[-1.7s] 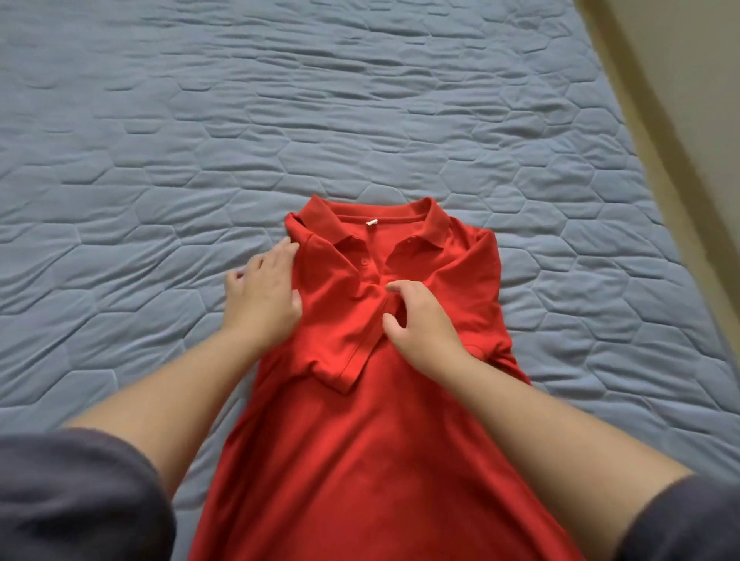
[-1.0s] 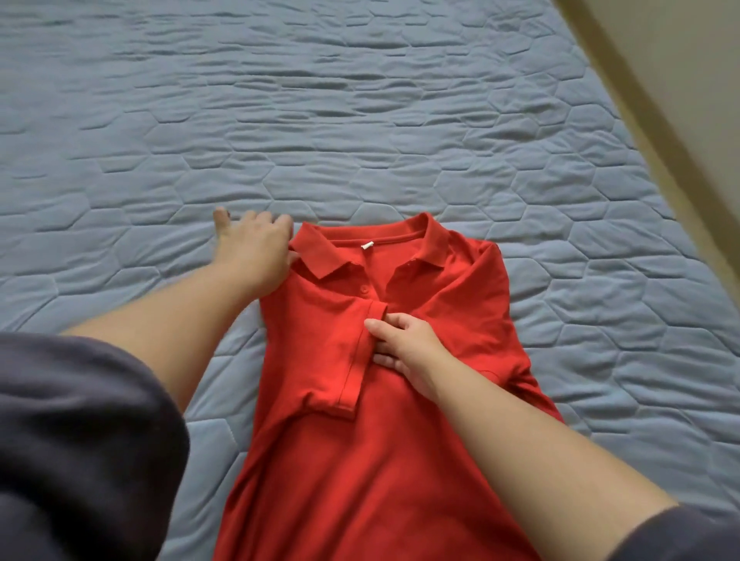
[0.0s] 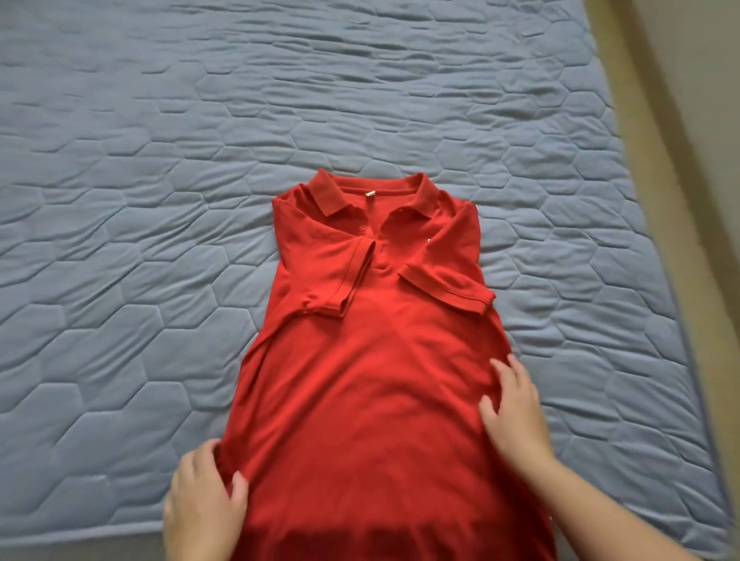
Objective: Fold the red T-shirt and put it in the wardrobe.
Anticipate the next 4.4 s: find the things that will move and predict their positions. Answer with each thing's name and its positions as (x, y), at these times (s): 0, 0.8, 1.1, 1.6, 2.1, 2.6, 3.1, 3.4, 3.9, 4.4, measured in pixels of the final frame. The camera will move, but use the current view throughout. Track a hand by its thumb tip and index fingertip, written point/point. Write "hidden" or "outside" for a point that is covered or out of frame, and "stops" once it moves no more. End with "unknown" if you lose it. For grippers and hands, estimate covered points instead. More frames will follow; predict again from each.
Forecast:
red polo T-shirt: (382, 364) (383, 337) (391, 347) (379, 355) (384, 431) (402, 302) (384, 280) (380, 302) (385, 447) (380, 447)
left hand: (240, 488)/(221, 456) (442, 308)/(440, 314) (376, 367)/(381, 377) (245, 533)/(201, 522) outside (113, 240)/(143, 237) (267, 353)/(238, 357) (275, 380)/(267, 377) (247, 446)/(219, 410) (342, 338)/(321, 325)
right hand: (483, 401)/(489, 362) (504, 336)/(509, 342) (499, 372)/(508, 390) (514, 553)/(511, 541) outside (678, 237)/(657, 237) (499, 350)/(519, 356) (486, 389)/(490, 383) (523, 441)/(535, 402) (430, 333)/(441, 328)

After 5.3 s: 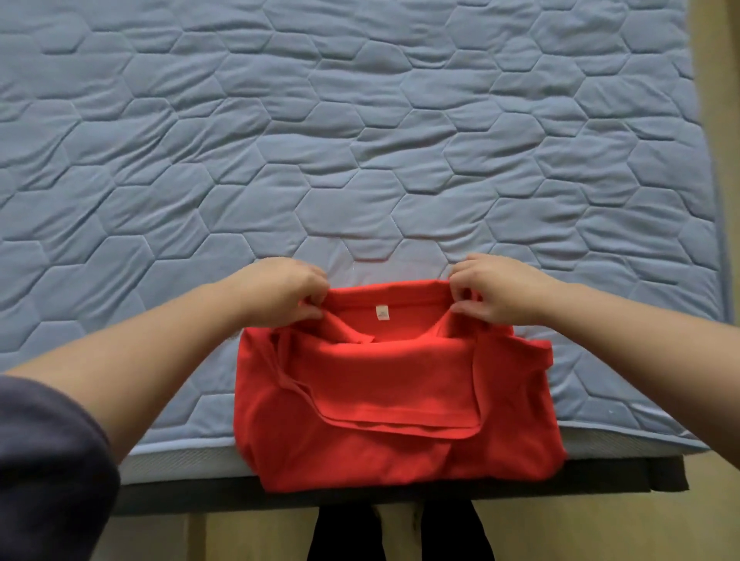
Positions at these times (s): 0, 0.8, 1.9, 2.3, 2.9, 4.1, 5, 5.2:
red polo T-shirt: (393, 393) (393, 379) (395, 363) (394, 372) (393, 374) (398, 373) (394, 372) (379, 375)
left hand: (320, 312)/(317, 304) (264, 343)/(315, 307) (264, 422)/(265, 425) (242, 475)/(238, 486) (249, 450)/(243, 460) (363, 272)/(348, 262) (365, 346)/(348, 301) (366, 461)/(358, 437)
right hand: (455, 309)/(461, 304) (523, 364)/(469, 320) (530, 389)/(525, 393) (563, 470)/(555, 467) (546, 446)/(544, 447) (430, 271)/(430, 257) (378, 302)/(375, 258) (373, 291)/(386, 266)

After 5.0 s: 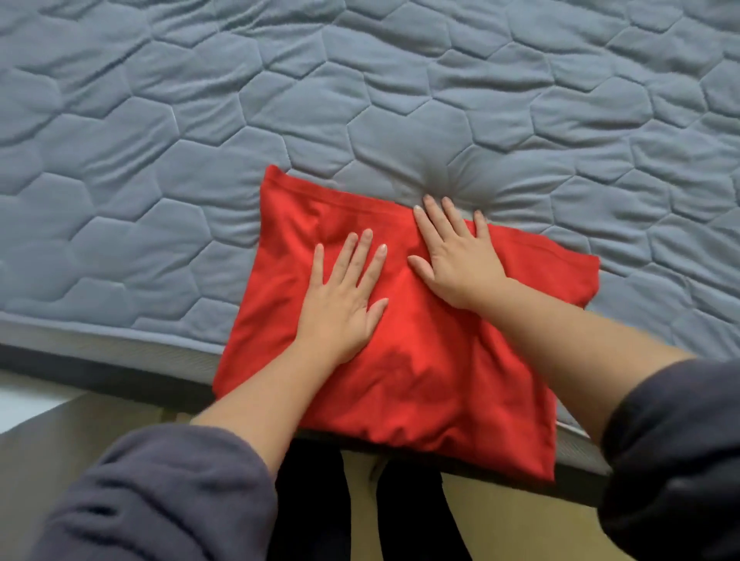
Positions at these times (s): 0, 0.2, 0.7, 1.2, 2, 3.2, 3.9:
red polo T-shirt: (405, 330) (390, 329) (386, 319) outside (417, 281) (405, 261) (406, 209)
left hand: (383, 295)/(377, 243) (355, 409)/(351, 383) (394, 423)/(392, 410) unknown
right hand: (408, 254)/(418, 205) (408, 240)/(427, 218) (412, 232)/(431, 231) outside (523, 308)/(523, 296) (418, 257)/(428, 221) (449, 99)/(462, 110)

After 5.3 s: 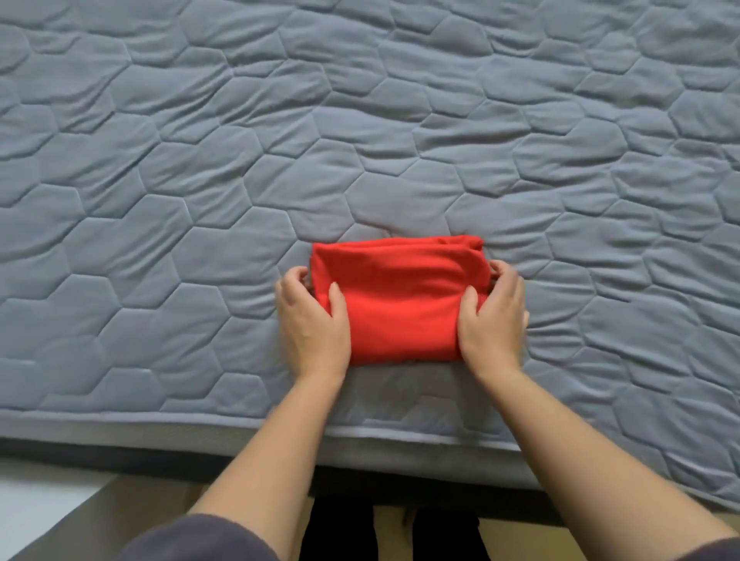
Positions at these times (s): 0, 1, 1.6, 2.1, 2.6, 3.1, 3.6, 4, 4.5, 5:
left hand: (328, 282)/(306, 271) (346, 298)/(345, 312) unknown
right hand: (473, 285)/(490, 263) (463, 300)/(469, 304) unknown

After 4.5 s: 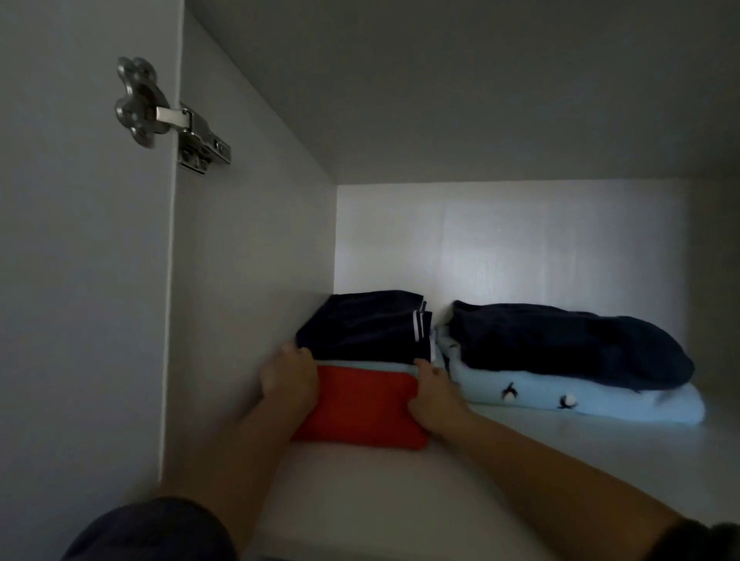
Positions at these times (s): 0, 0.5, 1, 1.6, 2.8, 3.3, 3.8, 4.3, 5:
red polo T-shirt: (362, 405) (352, 410) (349, 407) (332, 466) (332, 466) hidden hidden hidden hidden
white left wardrobe door: (81, 289) (81, 289) (81, 289) (81, 289) outside (324, 530) (338, 427) (350, 415) (394, 434)
left hand: (306, 364)/(301, 351) (341, 378)/(337, 357) (319, 397)/(304, 375) unknown
right hand: (414, 393)/(414, 355) (353, 393)/(364, 370) (369, 428)/(376, 397) unknown

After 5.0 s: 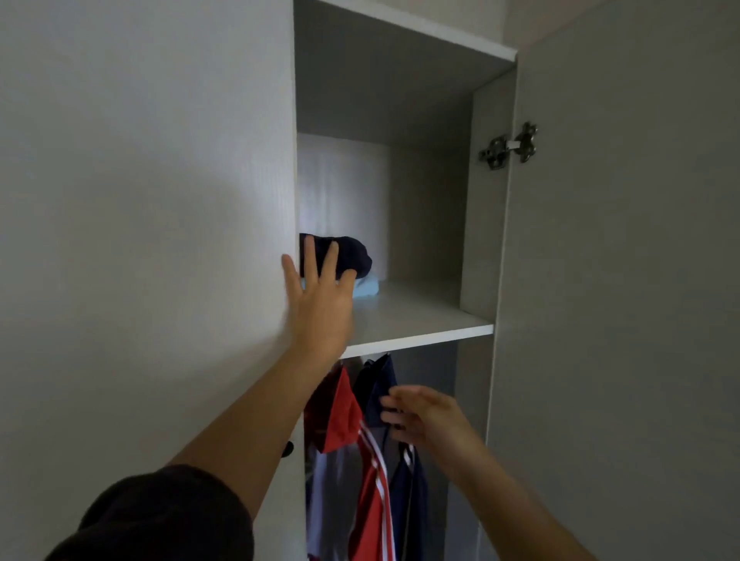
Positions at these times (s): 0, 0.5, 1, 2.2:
white right wardrobe door: (624, 301) (624, 301) (596, 334) (415, 324)
left hand: (327, 314)/(341, 284) outside outside (338, 334)/(331, 270)
right hand: (397, 392)/(388, 394) outside outside (351, 454)/(340, 463)

